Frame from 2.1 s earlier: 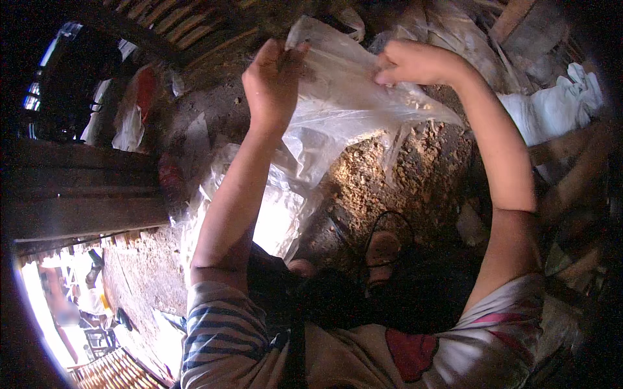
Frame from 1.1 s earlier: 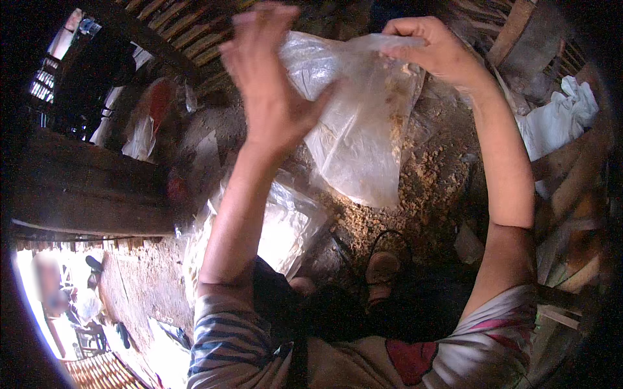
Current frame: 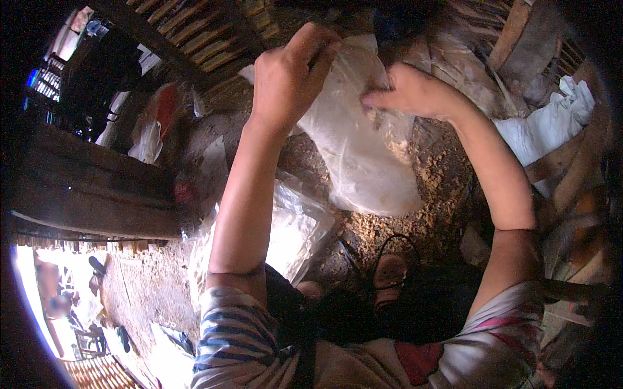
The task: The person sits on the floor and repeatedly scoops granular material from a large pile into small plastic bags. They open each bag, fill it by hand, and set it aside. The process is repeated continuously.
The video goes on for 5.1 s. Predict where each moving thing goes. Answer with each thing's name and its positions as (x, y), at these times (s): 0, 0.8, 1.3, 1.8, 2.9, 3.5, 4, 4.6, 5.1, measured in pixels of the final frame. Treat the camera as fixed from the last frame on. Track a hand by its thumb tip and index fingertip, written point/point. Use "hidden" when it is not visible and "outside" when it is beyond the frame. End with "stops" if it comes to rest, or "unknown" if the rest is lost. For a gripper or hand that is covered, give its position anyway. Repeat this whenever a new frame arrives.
clear whitish plastic bag: (352, 131) (348, 117) (340, 108) (340, 104) (291, 105) (209, 190) (251, 251) (272, 236) (272, 236)
yellowish stained plastic bag: hidden hidden hidden hidden hidden (388, 108) (388, 108) (388, 108) (413, 94)
left hand: (334, 48)/(329, 39) (300, 29)/(283, 15) (264, 31)/(262, 21) (252, 37)/(247, 32) (146, 70)/(139, 69) (153, 281)/(151, 275) (235, 330)/(229, 326) (213, 235)/(214, 232) (186, 231)/(195, 234)
right hand: (368, 106)/(371, 99) (397, 133)/(394, 114) (411, 143)/(410, 131) (408, 134)/(411, 128) (406, 103)/(405, 89) (305, 167)/(267, 165) (301, 222)/(283, 228) (333, 191)/(331, 191) (403, 133)/(398, 123)

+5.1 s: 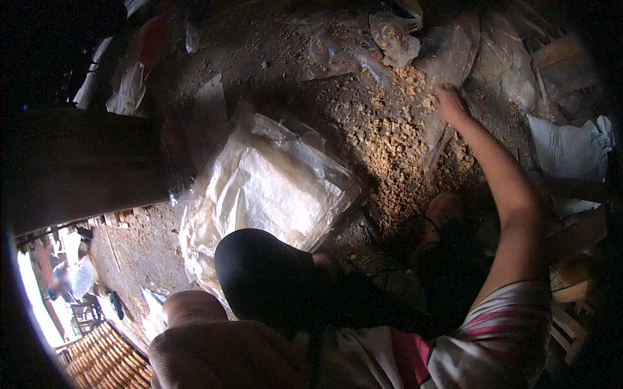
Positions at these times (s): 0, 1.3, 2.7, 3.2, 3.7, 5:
yellowish stained plastic bag: (451, 58) (356, 21) outside (371, 8) outside (186, 101)
left hand: (205, 311)/(229, 319) outside (353, 3)/outside outside outside (161, 35)/(155, 24)
right hand: (434, 97)/(430, 85) outside outside unknown

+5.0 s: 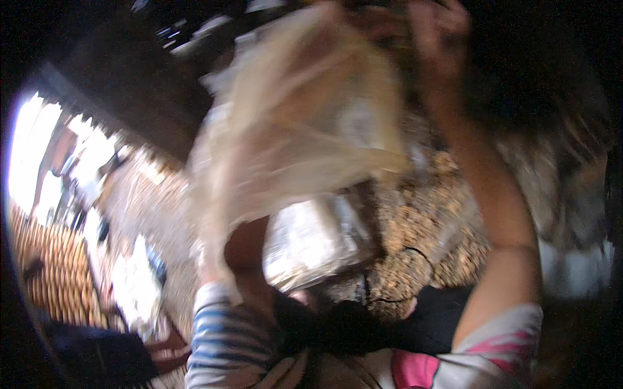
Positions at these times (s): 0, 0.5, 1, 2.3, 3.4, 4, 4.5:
yellowish stained plastic bag: (302, 122) (378, 145) (444, 150) (361, 179) (373, 155) (416, 216) (399, 205)
left hand: (316, 74)/(314, 61) (379, 53)/(377, 43) (389, 57)/(386, 49) (340, 104)/(345, 90) (333, 76)/(327, 60) (402, 206)/(417, 172) (403, 178)/(405, 160)
right hand: (439, 19)/(452, 2) (457, 79)/(453, 76) (396, 83)/(387, 59) (450, 145)/(457, 134) (422, 124)/(426, 83) (494, 141)/(502, 134) (472, 152)/(455, 129)

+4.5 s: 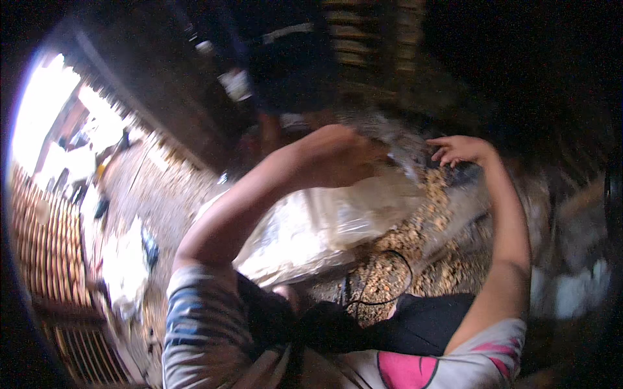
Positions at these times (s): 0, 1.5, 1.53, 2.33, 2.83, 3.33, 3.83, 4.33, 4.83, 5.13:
yellowish stained plastic bag: (365, 199) (320, 171) (315, 166) (303, 180) (297, 155) (356, 139) (332, 165) (338, 168) (342, 179) (351, 188)
left hand: (369, 176)/(372, 161) (324, 124)/(324, 103) (320, 118)/(319, 99) (329, 119)/(317, 108) (278, 81)/(277, 75) (289, 67)/(266, 70) (289, 92)/(277, 80) (316, 121)/(320, 107) (326, 139)/(327, 122) (340, 158)/(340, 144)
right hand: (443, 163)/(430, 142) (323, 114)/(320, 91) (324, 113)/(322, 89) (309, 135)/(306, 90) (394, 158)/(398, 147) (461, 119)/(451, 103) (401, 180)/(403, 184) (395, 179)/(397, 185) (397, 184)/(397, 189) (401, 185)/(403, 190)

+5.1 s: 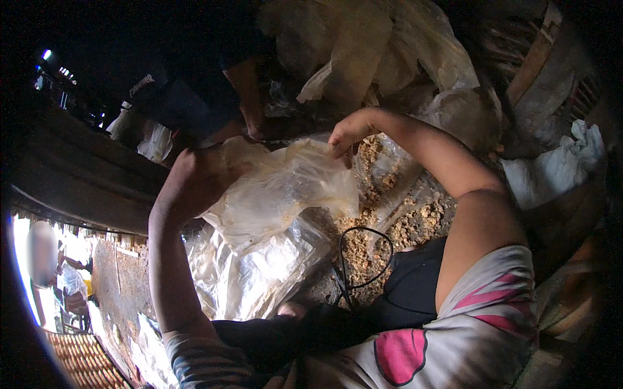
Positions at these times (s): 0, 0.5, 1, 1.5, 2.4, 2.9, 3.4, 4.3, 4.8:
yellowish stained plastic bag: (277, 190) (344, 177) (356, 178) (330, 199) (332, 201) (294, 187) (266, 172) (263, 165) (310, 158)
left hand: (241, 172)/(237, 159) (320, 211)/(323, 192) (347, 233)/(351, 220) (304, 206)/(295, 186) (331, 275)/(335, 245) (304, 192)/(266, 156) (244, 143)/(245, 133) (215, 178)/(218, 158) (290, 123)/(294, 119)
right hand: (329, 158)/(334, 162) (365, 141)/(365, 141) (364, 139)/(366, 140) (357, 147)/(359, 148) (340, 146)/(342, 144) (282, 151)/(288, 148) (296, 113)/(302, 107) (359, 48)/(357, 39) (253, 82)/(236, 62)

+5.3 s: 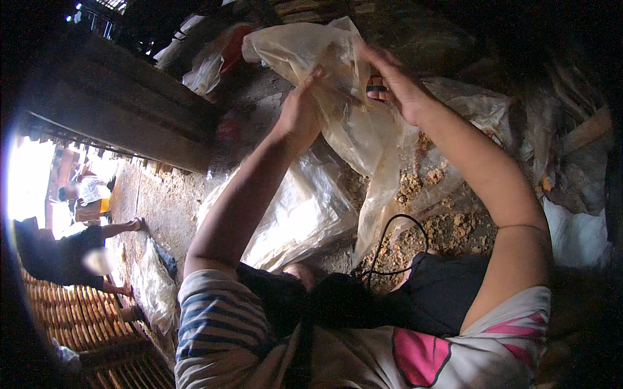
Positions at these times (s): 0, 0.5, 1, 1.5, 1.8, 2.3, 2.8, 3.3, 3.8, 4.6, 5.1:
yellowish stained plastic bag: (346, 102) (340, 88) (392, 124) (328, 126) (313, 123) (255, 103) (291, 79) (287, 91) (304, 96) (286, 141) (213, 202)
left hand: (319, 69)/(332, 51) (289, 83)/(293, 65) (347, 90)/(326, 36) (290, 55)/(293, 50) (283, 57)/(284, 49) (226, 18)/(233, 5) (201, 11)/(210, 1) (214, 8)/outside (221, 13)/(230, 5) (180, 125)/(180, 120) (160, 257)/(159, 256)
right hand: (362, 52)/(363, 57) (396, 42)/(390, 40) (355, 69)/(356, 71) (397, 78)/(400, 72) (382, 60)/(374, 44) (336, 77)/(338, 66) (410, 48)/(409, 46) (403, 68)/(403, 73) (353, 58)/(351, 54) (474, 58)/(462, 48) (354, 139)/(323, 137)

